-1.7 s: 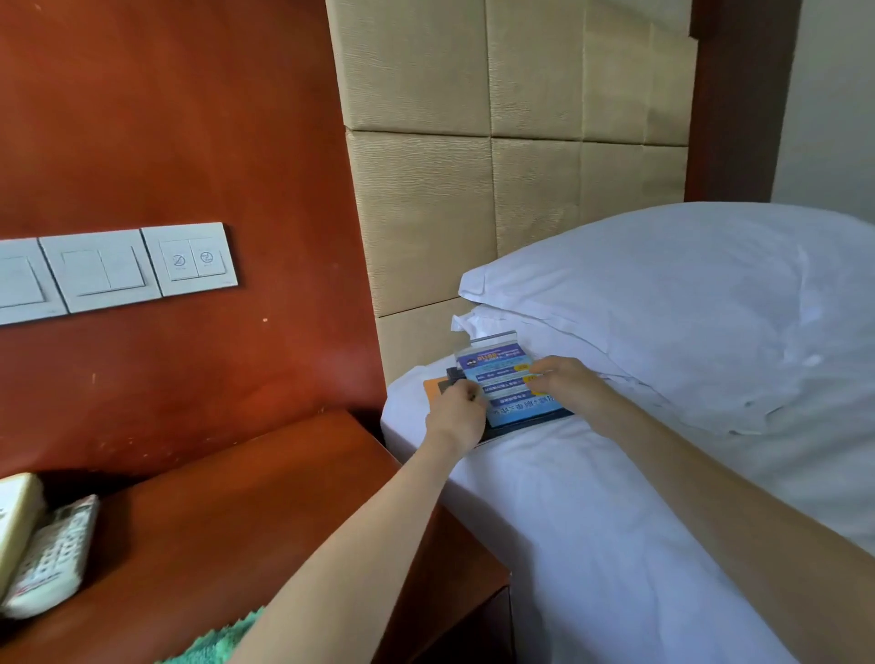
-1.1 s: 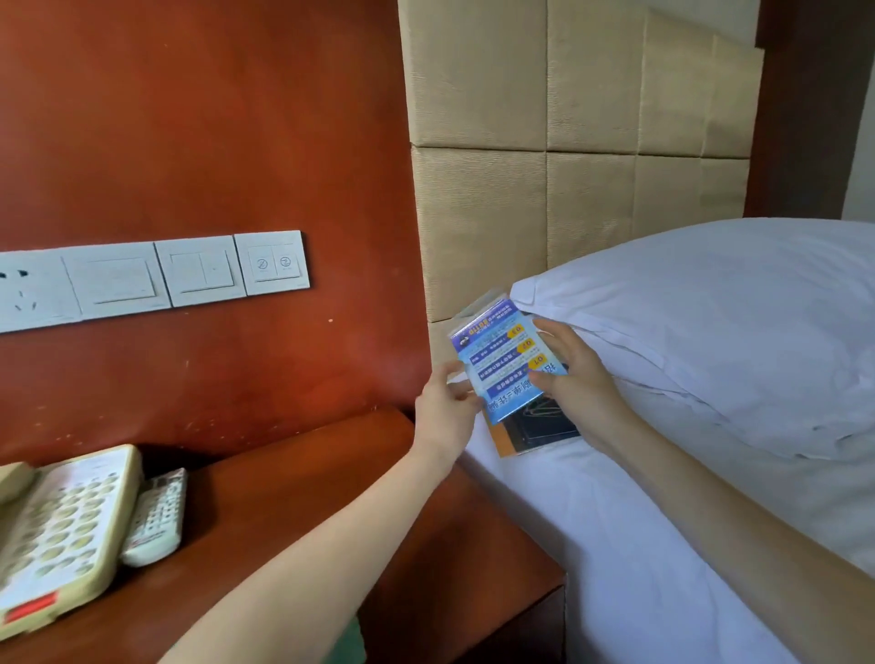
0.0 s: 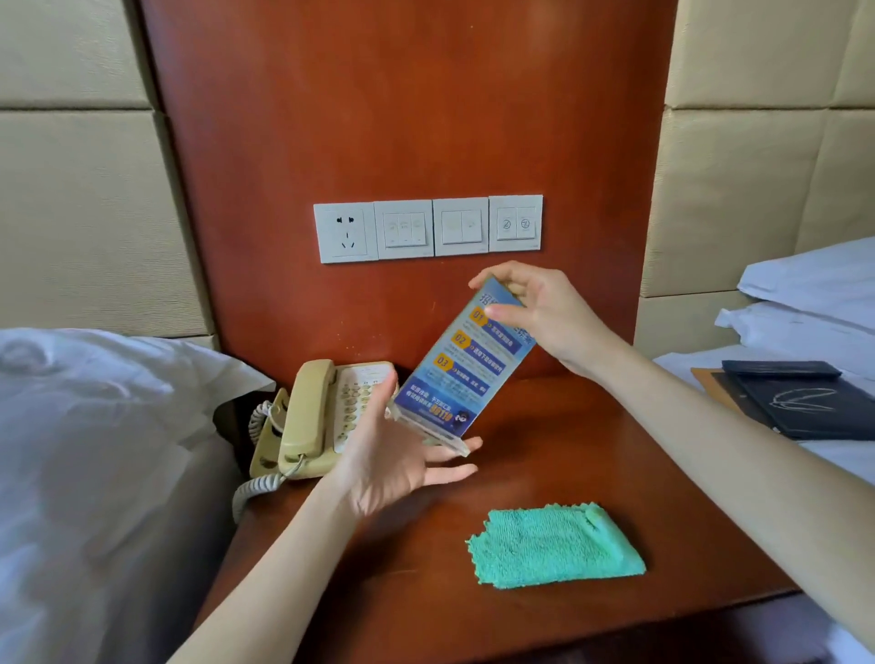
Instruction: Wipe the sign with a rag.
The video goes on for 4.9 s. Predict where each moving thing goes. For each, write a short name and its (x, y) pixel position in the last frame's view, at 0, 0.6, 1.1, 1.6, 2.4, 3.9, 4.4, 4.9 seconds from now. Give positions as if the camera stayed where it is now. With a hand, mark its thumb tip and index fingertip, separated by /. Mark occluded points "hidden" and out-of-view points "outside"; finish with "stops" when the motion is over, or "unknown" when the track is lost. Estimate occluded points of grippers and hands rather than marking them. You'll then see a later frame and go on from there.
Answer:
acrylic sign stand with printed card: (465, 364) (441, 392) (433, 393) (424, 393) (441, 405) (448, 403) (411, 382) (389, 382)
green rag: (554, 545) (554, 545) (554, 545) (535, 502) (457, 378) (505, 372) (445, 433) (447, 402)
left hand: (406, 371)/(466, 393) (419, 395)/(471, 410) unknown
right hand: (483, 308)/(472, 290) (447, 329)/(436, 292) unknown

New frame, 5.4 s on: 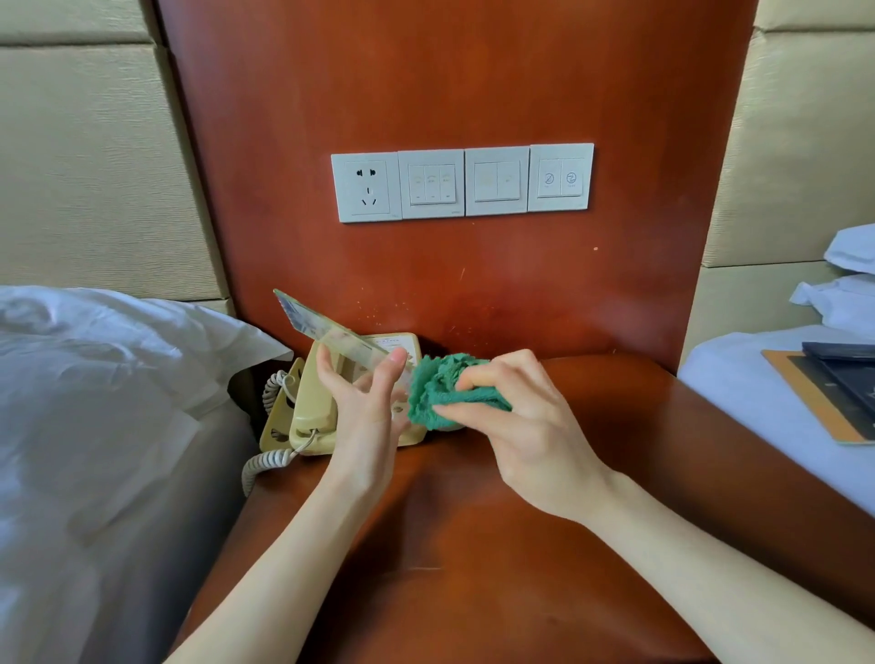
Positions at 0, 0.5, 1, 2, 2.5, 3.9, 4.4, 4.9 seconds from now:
acrylic sign stand with printed card: (355, 349) (387, 359) (383, 359) (393, 349) (432, 347) (414, 347) (442, 350) (396, 344)
green rag: (451, 390) (513, 353) (481, 375) (504, 398) (483, 435) (480, 440) (493, 431) (505, 442)
left hand: (405, 351)/(327, 326) (398, 342)/(387, 339) (365, 338)/(397, 347) (403, 349)/(429, 348) (454, 390)/(431, 327) (444, 373)/(423, 323) (457, 378)/(456, 327) (378, 334)/(424, 332)
right hand: (478, 402)/(444, 396) (529, 360)/(506, 328) (508, 391)/(479, 380) (506, 388)/(489, 377) (486, 414)/(446, 426) (478, 420)/(443, 427) (491, 415)/(451, 404) (499, 411)/(469, 390)

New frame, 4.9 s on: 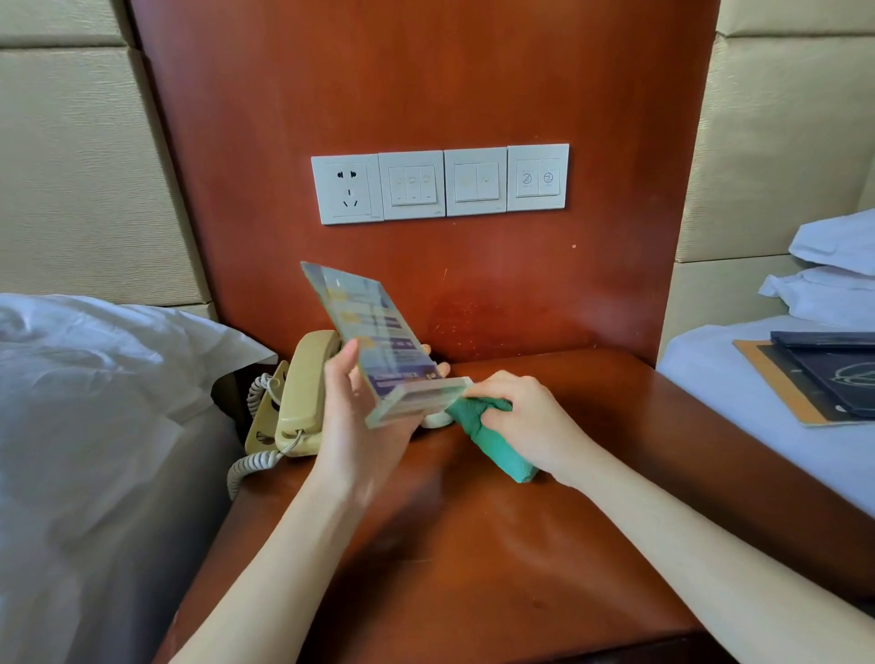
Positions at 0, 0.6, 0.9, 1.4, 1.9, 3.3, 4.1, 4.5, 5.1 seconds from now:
acrylic sign stand with printed card: (380, 342) (403, 342) (401, 343) (374, 370) (396, 384) (367, 379) (386, 376) (416, 367) (501, 341)
green rag: (489, 435) (488, 418) (482, 437) (438, 423) (460, 400) (478, 449) (492, 489) stops
left hand: (362, 332)/(408, 330) (380, 366)/(402, 355) (380, 372)/(403, 369) (418, 348)/(408, 347) (400, 362)/(426, 344) (342, 340)/(393, 325) (391, 364)/(392, 347) (421, 366)/(426, 356) (403, 396)/(421, 379)
right hand: (484, 406)/(453, 386) (471, 396)/(448, 357) (443, 420)/(438, 387) (435, 449)/(422, 428) (466, 412)/(440, 395) (464, 445)/(444, 437) (461, 401)/(455, 389) (466, 403)/(478, 415) (539, 377)/(543, 388)

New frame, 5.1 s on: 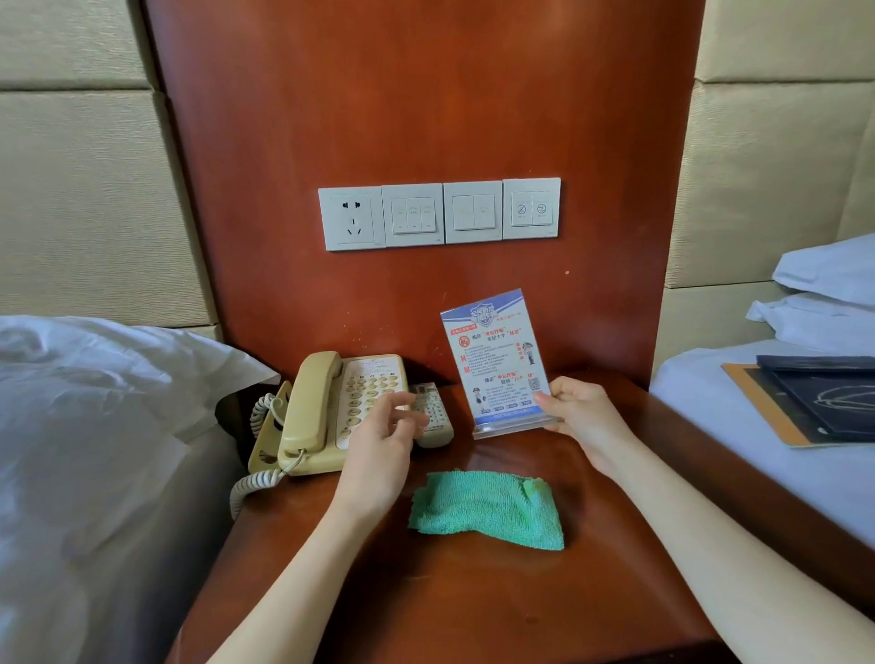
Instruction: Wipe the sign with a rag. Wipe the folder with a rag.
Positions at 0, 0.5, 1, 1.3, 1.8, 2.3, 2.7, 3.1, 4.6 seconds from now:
acrylic sign stand with printed card: (496, 364) (493, 364) (474, 346) (469, 344) stops
dark blue leather folder: (827, 396) (827, 396) (827, 396) (827, 396) (827, 396) (827, 396) (827, 396) (827, 396) outside
left hand: (402, 416)/(420, 400) (398, 420)/(422, 406) (403, 410)/(422, 389) (400, 404)/(417, 383) (393, 402)/(408, 382) (392, 406)/(416, 403) (407, 409)/(433, 412) (522, 367)/(549, 374) (819, 404)/(834, 399)
right hand: (533, 398)/(537, 409) (515, 401)/(520, 393) (496, 380)/(504, 369) (490, 380)/(490, 368) (497, 382)/(491, 367) (509, 373)/(505, 365) (570, 341)/(552, 344) (740, 351)/(716, 355) outside

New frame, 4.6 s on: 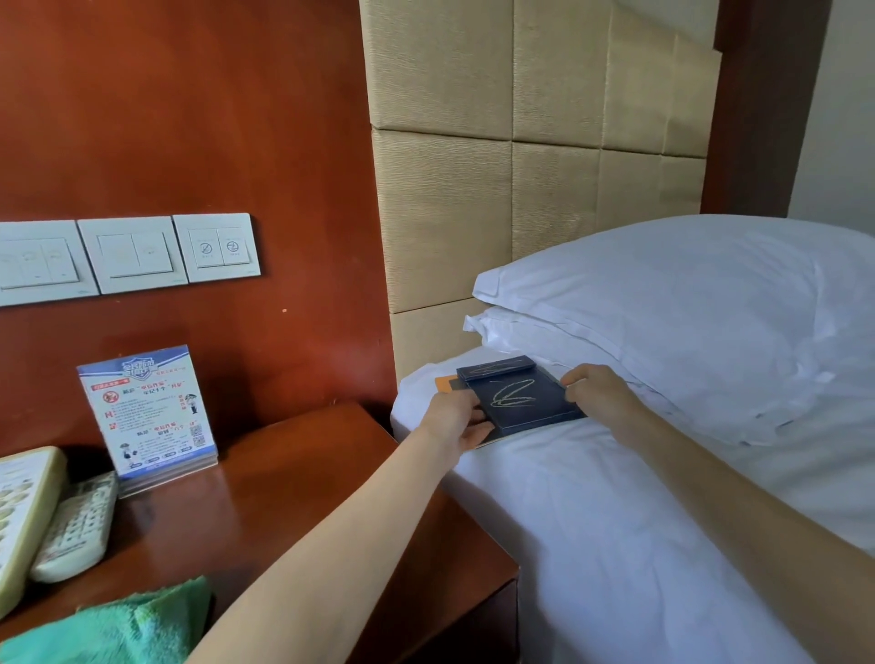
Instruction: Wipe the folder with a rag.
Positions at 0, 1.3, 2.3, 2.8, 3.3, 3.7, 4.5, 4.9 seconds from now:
green rag: (116, 630) (116, 630) (116, 630) (116, 630) (116, 630) (96, 662) (165, 527) (156, 502)
dark blue leather folder: (518, 396) outside outside outside outside outside outside outside
left hand: (477, 409)/(483, 405) (141, 479)/(151, 418) outside outside outside outside outside outside
right hand: (572, 394)/(560, 384) (274, 422)/(271, 382) (137, 535)/(117, 510) (97, 565)/(65, 567) (103, 535)/(72, 498) outside (109, 530)/(95, 493) (113, 524)/(101, 480)

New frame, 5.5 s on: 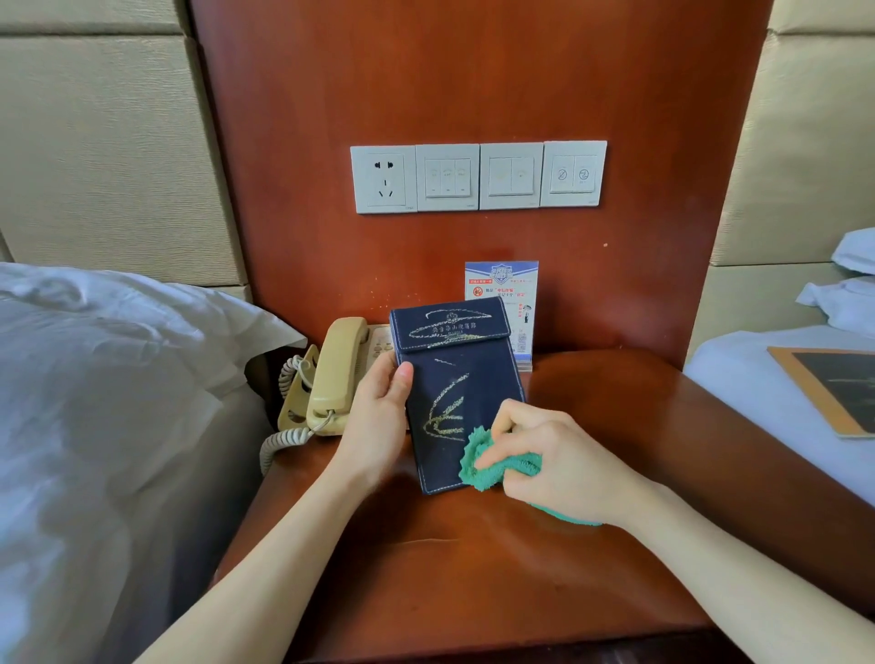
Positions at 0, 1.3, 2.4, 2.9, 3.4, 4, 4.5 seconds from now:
green rag: (503, 468) (478, 448) (478, 404) (468, 465) (510, 382) (466, 416) (473, 451)
dark blue leather folder: (459, 393) (449, 391) (476, 398) (448, 389) (479, 399) (478, 398) (441, 385)
left hand: (406, 361)/(427, 347) (395, 360)/(417, 352) (421, 368)/(442, 354) (391, 358)/(414, 349) (425, 367)/(446, 355) (426, 369)/(449, 364) (383, 351)/(404, 343)
right hand: (491, 472)/(469, 463) (473, 459)/(454, 451) (478, 419)/(459, 401) (462, 475)/(448, 463) (498, 380)/(491, 353) (465, 432)/(443, 412) (468, 460)/(450, 454)

